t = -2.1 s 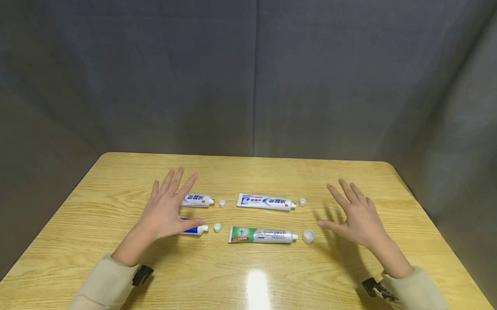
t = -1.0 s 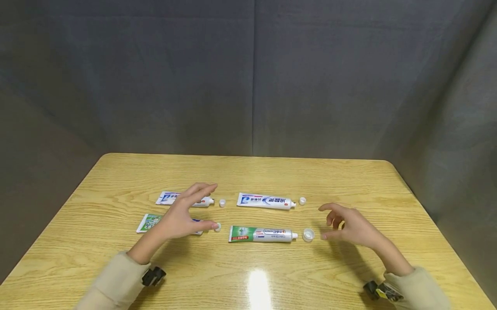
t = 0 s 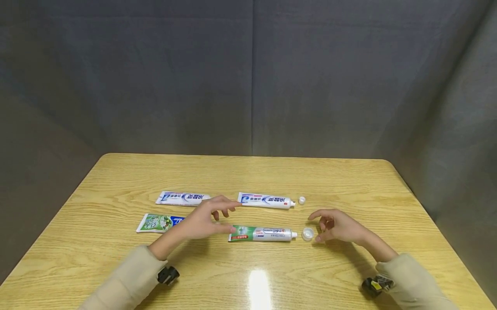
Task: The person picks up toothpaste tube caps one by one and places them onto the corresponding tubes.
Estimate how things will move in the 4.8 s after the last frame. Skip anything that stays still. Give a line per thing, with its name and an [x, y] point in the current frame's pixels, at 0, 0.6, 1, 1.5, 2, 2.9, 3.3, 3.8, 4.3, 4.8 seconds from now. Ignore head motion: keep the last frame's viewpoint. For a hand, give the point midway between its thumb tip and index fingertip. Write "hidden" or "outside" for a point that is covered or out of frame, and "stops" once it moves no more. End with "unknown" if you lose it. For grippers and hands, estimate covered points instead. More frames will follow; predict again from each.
large white toothpaste cap: [308, 233] [308, 233] [308, 233] [308, 233] [308, 233] [309, 233] [309, 233] [310, 231] [311, 227] [311, 224]
left hand: [241, 214] [251, 219] [259, 223] [261, 224] [261, 226] [260, 231] [261, 230] [261, 229] [262, 226] [264, 224]

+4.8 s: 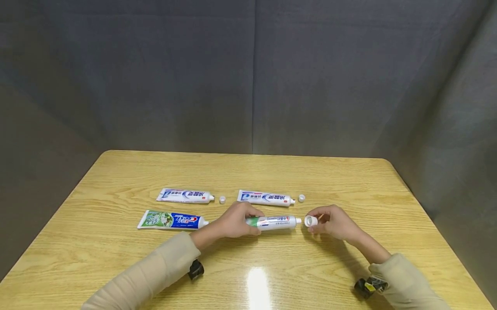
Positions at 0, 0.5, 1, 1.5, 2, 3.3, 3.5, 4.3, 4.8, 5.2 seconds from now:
right hand: [305, 220] [303, 219] [300, 220] [300, 219] [301, 213] [303, 215] [304, 216] [305, 211] [303, 212] [305, 207]

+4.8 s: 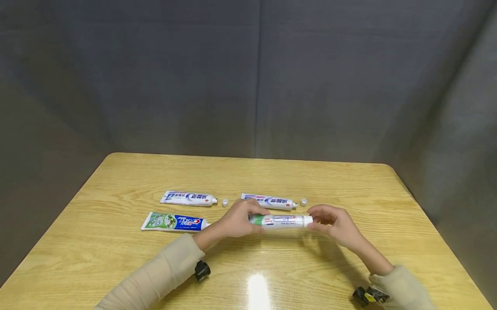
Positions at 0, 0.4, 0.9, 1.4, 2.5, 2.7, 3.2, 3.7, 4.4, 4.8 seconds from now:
green and white toothpaste tube: [271, 221] [273, 220] [273, 222] [274, 223] [276, 221] [276, 221] [275, 221] [275, 222] [278, 228] [278, 233]
large white toothpaste cap: [308, 221] [309, 222] [309, 222] [308, 224] [309, 223] [309, 221] [309, 222] [309, 223] [309, 230] [307, 234]
left hand: [268, 219] [269, 219] [268, 219] [268, 220] [269, 219] [269, 219] [269, 219] [269, 221] [268, 227] [267, 231]
right hand: [305, 216] [307, 211] [305, 219] [306, 217] [308, 220] [307, 218] [305, 219] [305, 219] [306, 227] [305, 230]

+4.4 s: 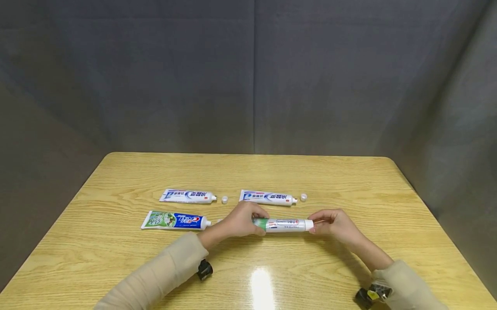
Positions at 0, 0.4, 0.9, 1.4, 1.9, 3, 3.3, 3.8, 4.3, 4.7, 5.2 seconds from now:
left hand: [268, 223] [267, 227] [266, 221] [260, 219] [249, 215] [213, 215] [205, 213] [191, 210] [181, 209] [178, 209] [178, 213]
right hand: [307, 222] [305, 225] [306, 225] [299, 217] [289, 215] [262, 213] [252, 213] [237, 214] [228, 215] [223, 216] [221, 218]

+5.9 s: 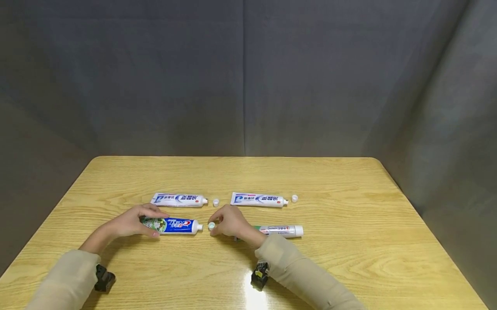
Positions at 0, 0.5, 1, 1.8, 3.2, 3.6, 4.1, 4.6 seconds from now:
small white toothpaste cap: [211, 226] [211, 227] [211, 227] [214, 224] [210, 215] stops

